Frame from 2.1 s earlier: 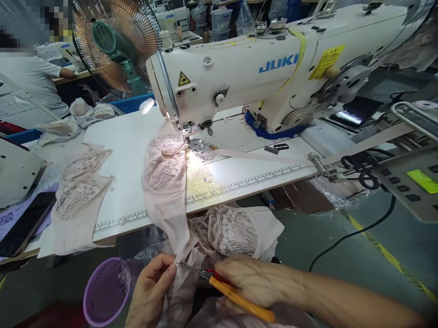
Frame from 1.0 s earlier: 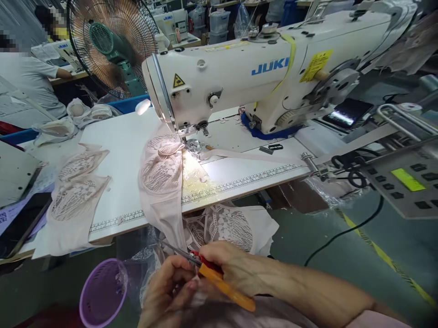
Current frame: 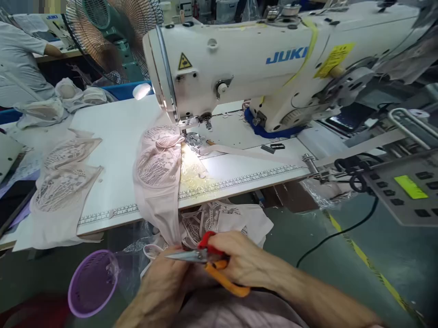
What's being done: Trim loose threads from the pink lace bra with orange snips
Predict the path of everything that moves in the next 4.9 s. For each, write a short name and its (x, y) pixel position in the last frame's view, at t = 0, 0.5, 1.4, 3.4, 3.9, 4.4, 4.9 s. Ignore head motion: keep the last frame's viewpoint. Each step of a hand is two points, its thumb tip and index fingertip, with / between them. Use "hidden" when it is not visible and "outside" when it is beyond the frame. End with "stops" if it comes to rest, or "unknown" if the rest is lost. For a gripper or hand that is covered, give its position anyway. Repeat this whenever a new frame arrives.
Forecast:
orange and red handled scissors: (211, 261) (211, 254) (246, 247) (234, 250) (234, 247) (234, 243) (216, 247)
pink lace bra: (205, 251) (189, 266) (213, 266) (203, 267) (200, 266) (198, 268) (193, 268)
left hand: (188, 265)/(197, 262) (153, 267)/(171, 256) (198, 249)/(191, 223) (203, 244)/(197, 247) (203, 243)/(195, 246) (199, 244)/(191, 248) (185, 246)/(179, 254)
right hand: (212, 271)/(223, 262) (214, 265)/(220, 258) (230, 257)/(230, 250) (237, 276)/(241, 258) unknown

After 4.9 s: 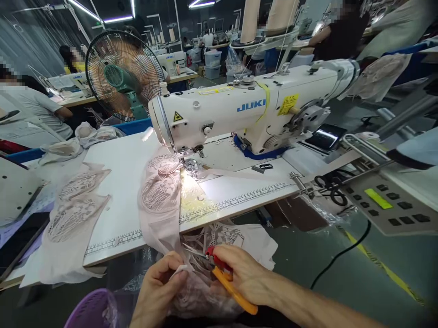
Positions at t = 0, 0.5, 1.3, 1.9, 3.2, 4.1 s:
orange and red handled scissors: (218, 271) (205, 262) (229, 272) (230, 273) (231, 273) (230, 269)
pink lace bra: (195, 293) (196, 292) (202, 287) (201, 288) (206, 286) (208, 287)
left hand: (187, 269)/(181, 279) (191, 267)/(188, 278) (191, 269)/(190, 278) (191, 270)/(186, 277) (196, 264)/(190, 278) (195, 268)/(189, 283)
right hand: (208, 290)/(223, 272) (197, 279)/(207, 266) (232, 286)/(236, 269) (231, 286)/(240, 275) (225, 287)/(236, 269) (221, 283)/(237, 272)

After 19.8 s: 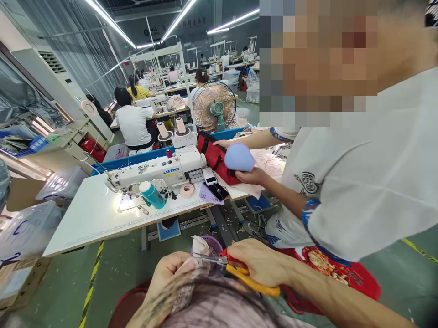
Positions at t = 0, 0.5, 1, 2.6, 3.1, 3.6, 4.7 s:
orange and red handled scissors: (233, 265) (239, 272) (245, 282) hidden hidden hidden (254, 272)
pink lace bra: (186, 290) (193, 293) (199, 296) (210, 272) (208, 275) (208, 274) (212, 280)
right hand: (231, 284)/(242, 269) (237, 280)/(244, 273) (246, 309)/(246, 278) unknown

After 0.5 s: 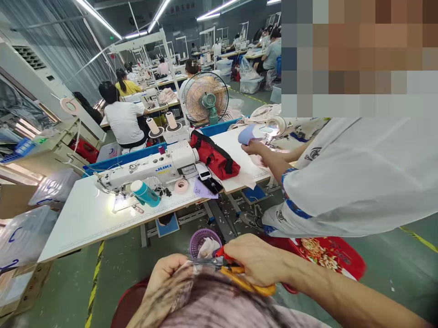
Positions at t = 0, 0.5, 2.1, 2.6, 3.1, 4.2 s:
orange and red handled scissors: (229, 267) (236, 275) hidden hidden hidden (245, 265)
pink lace bra: (181, 292) (188, 295) (198, 271) (197, 273) (197, 273) (201, 278)
right hand: (227, 275)/(234, 268) (236, 303)/(237, 272) unknown

